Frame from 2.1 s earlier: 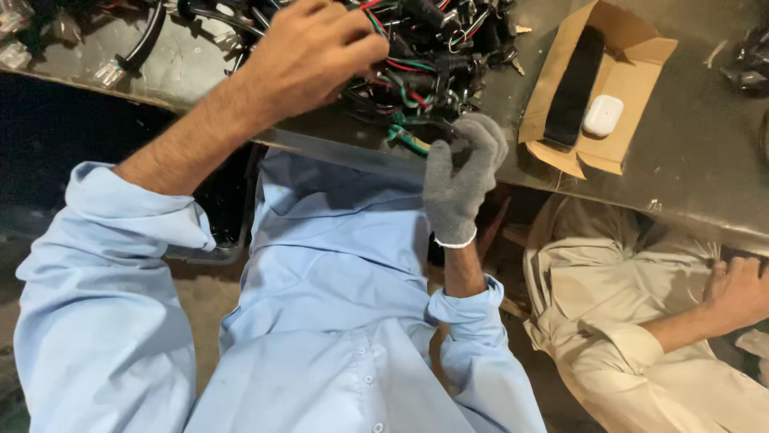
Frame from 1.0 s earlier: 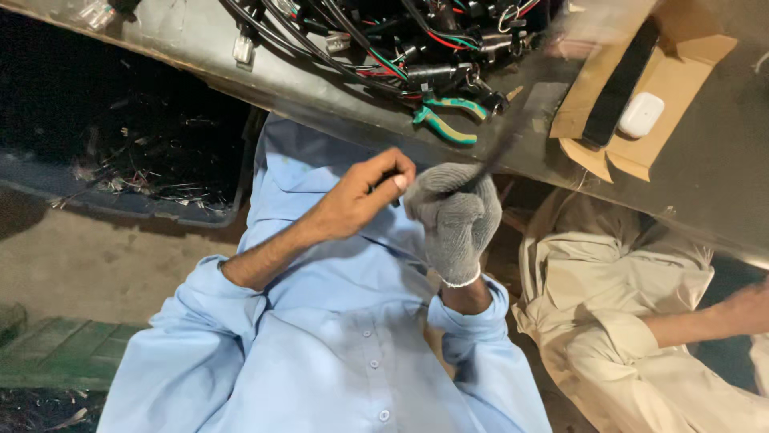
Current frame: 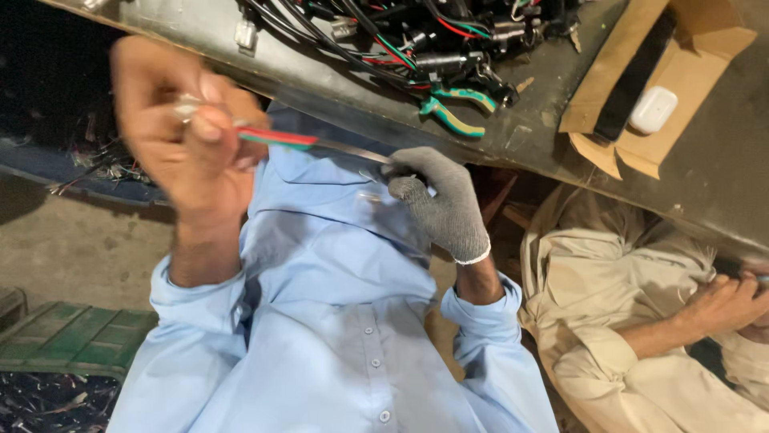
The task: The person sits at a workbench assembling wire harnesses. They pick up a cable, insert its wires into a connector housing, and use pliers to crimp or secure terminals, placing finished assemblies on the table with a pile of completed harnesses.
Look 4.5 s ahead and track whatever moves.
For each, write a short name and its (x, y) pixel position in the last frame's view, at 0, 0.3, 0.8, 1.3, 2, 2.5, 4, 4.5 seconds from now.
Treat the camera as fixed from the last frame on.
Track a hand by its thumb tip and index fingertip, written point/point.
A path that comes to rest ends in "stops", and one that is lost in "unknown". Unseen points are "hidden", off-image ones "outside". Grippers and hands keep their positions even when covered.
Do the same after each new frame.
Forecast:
green and yellow pliers: (441, 107) (441, 107) (441, 107) (441, 107) (441, 107) (441, 107) (443, 129) (381, 174)
black switch wire harness: (342, 148) (456, 120) (491, 144) (467, 198) (450, 125) (481, 171) (430, 105) (435, 126)
left hand: (246, 131)/(226, 74) (380, 190)/(380, 158) (359, 173)/(368, 148) (367, 154)/(367, 175) (374, 193)/(375, 151) (365, 181)/(366, 165) (376, 167)/(359, 112) (372, 181)/(362, 151)
right hand: (395, 182)/(396, 161) (419, 149)/(410, 151) (418, 170)/(409, 169) (397, 209)/(387, 206) (401, 157)/(392, 163) (373, 186)/(381, 158) (429, 125)/(465, 102) (358, 178)/(374, 151)

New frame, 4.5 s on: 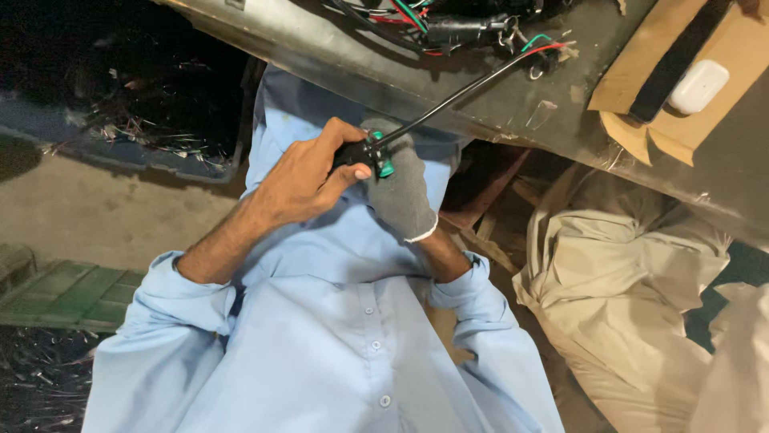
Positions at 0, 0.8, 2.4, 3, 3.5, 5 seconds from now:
green and yellow pliers: (381, 156) (386, 169) (384, 160) (455, 83) (489, 57) (489, 57)
black switch wire harness: (440, 109) (430, 91) (432, 104) hidden hidden hidden
left hand: (368, 168)/(358, 134) (363, 158)/(346, 123) (376, 156)/(360, 118) (215, 62)/(140, 25) unknown
right hand: (355, 161)/(373, 132) (366, 180)/(382, 161) (365, 172)/(382, 161) (428, 109)/(463, 77) (515, 136)/(565, 115) (388, 155)/(391, 137)

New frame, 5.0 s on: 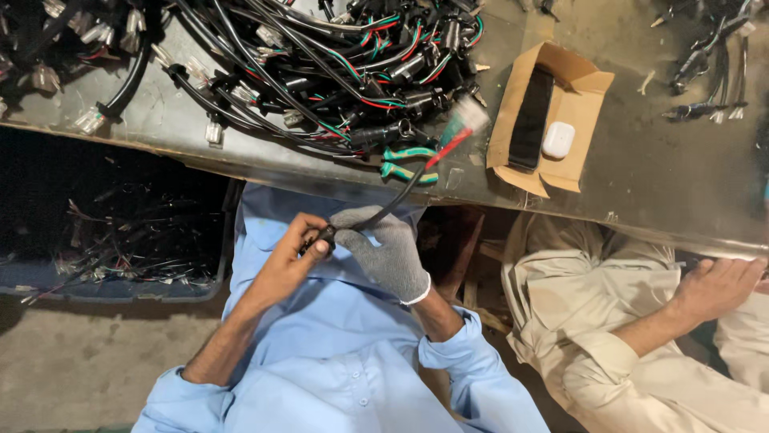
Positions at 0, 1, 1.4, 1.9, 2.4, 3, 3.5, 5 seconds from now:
green and yellow pliers: (396, 164) (396, 164) (396, 164) (408, 221) (362, 213) (362, 224) stops
black switch wire harness: (387, 208) (383, 188) (390, 189) (391, 162) (398, 166) (384, 161) (378, 166) (383, 176)
left hand: (328, 245)/(330, 231) (336, 237)/(335, 221) (342, 233)/(346, 219) (345, 221)/(334, 191) (347, 217)/(339, 203) (341, 211)/(326, 190) (335, 214)/(324, 190) (342, 221)/(325, 198)
right hand: (342, 236)/(342, 225) (337, 232)/(342, 223) (346, 226)/(350, 218) (377, 203)/(396, 200) (351, 215)/(349, 210) (346, 227)/(355, 214) (339, 235)/(353, 226) (343, 236)/(351, 226)

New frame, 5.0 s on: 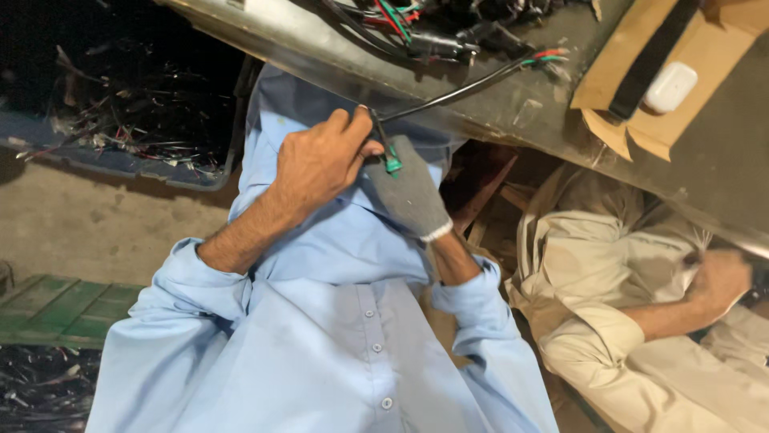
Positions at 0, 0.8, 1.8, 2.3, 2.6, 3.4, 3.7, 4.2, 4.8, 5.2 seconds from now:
green and yellow pliers: (389, 155) (392, 158) (480, 70) stops
black switch wire harness: hidden hidden outside (406, 128) (400, 127) (453, 105) (475, 118) (479, 123) (451, 101) (462, 93)
left hand: (380, 149)/(363, 115) (378, 157)/(362, 126) outside (385, 117)/(373, 83) (363, 103)/(331, 88) (375, 158)/(386, 148) (363, 148)/(374, 132) (378, 149)/(380, 122) (380, 145)/(384, 130) (387, 135)/(391, 114)
right hand: (374, 166)/(386, 155) (370, 166)/(386, 155) (534, 133)/(559, 119) (438, 145)/(438, 128) (421, 148)/(423, 114) (405, 132)/(396, 128) (410, 136)/(401, 125) (391, 143)/(400, 123) (388, 142)/(394, 122) (415, 133)/(416, 119)

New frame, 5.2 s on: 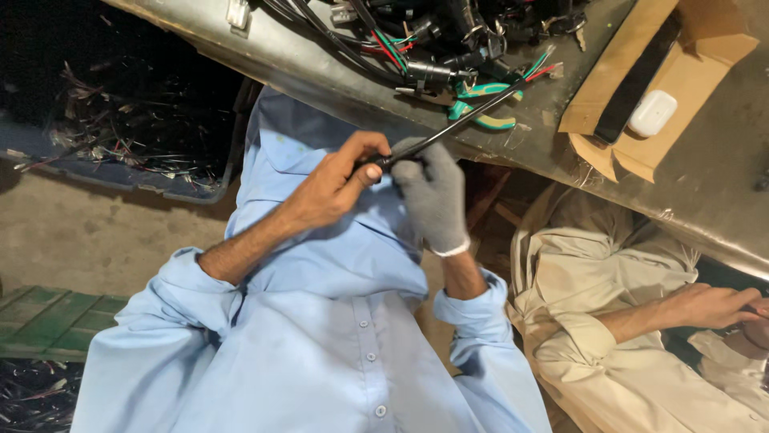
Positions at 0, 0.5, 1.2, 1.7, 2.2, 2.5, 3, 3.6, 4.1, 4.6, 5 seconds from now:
green and yellow pliers: (467, 103) (439, 189) (394, 180) (388, 175) (389, 180) (382, 177) (379, 174) (386, 183) (466, 116) (475, 115) (475, 115)
black switch wire harness: hidden hidden hidden hidden hidden hidden hidden hidden hidden (428, 4) (396, 124)
left hand: (378, 167)/(383, 147) (376, 186)/(367, 148) (378, 181)/(368, 154) (378, 190)/(371, 170) (373, 174)/(361, 141) (373, 162)/(366, 132) (371, 170)/(360, 135) (374, 165)/(360, 140) (207, 78)/(147, 45) outside (353, 98)/(356, 76)
right hand: (405, 164)/(406, 151) (418, 160)/(422, 153) (380, 172)/(387, 158) (382, 178)/(384, 154) (373, 184)/(385, 170) (366, 181)/(384, 173) (362, 178)/(379, 166) (366, 185)/(381, 168) (432, 126)/(483, 90) (481, 143)/(540, 119) (461, 162)/(442, 154)

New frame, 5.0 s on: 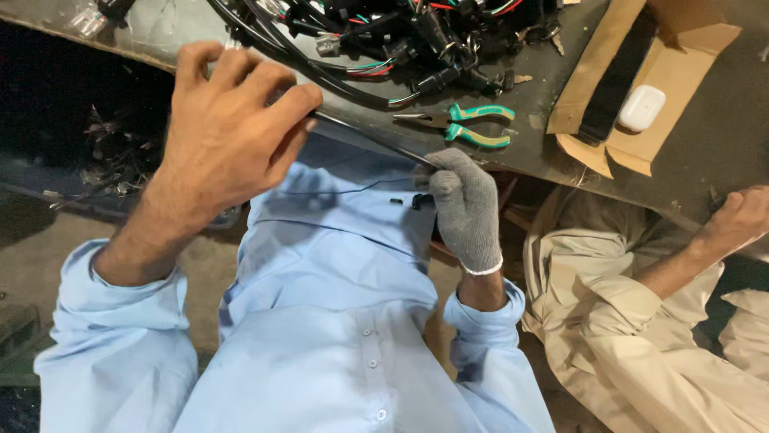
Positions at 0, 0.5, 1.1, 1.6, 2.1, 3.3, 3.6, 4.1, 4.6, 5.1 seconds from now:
green and yellow pliers: (465, 124) (465, 124) (465, 124) (465, 124) (465, 124) (388, 187) (367, 178) (370, 186) (359, 192) (357, 187)
black switch wire harness: (367, 136) (377, 181) (445, 140) (436, 150) (443, 154) (402, 121) (409, 126) (391, 118) (383, 119) (397, 122)
left hand: (320, 115)/(318, 96) (353, 189)/(335, 167) (359, 190)/(360, 164) (349, 191)/(349, 167) (348, 186)/(358, 168) (343, 187)/(331, 156) (333, 188)/(332, 170) (337, 179)/(322, 152) (334, 181)/(317, 149) (329, 167)/(319, 142)
right hand: (436, 166)/(418, 160) (386, 192)/(387, 160) (379, 166)/(369, 161) (376, 177)/(372, 161) (357, 183)/(367, 168) (355, 187)/(366, 178) (350, 183)/(354, 161) (345, 195)/(356, 176) (335, 198)/(352, 182) (335, 197)/(350, 182)

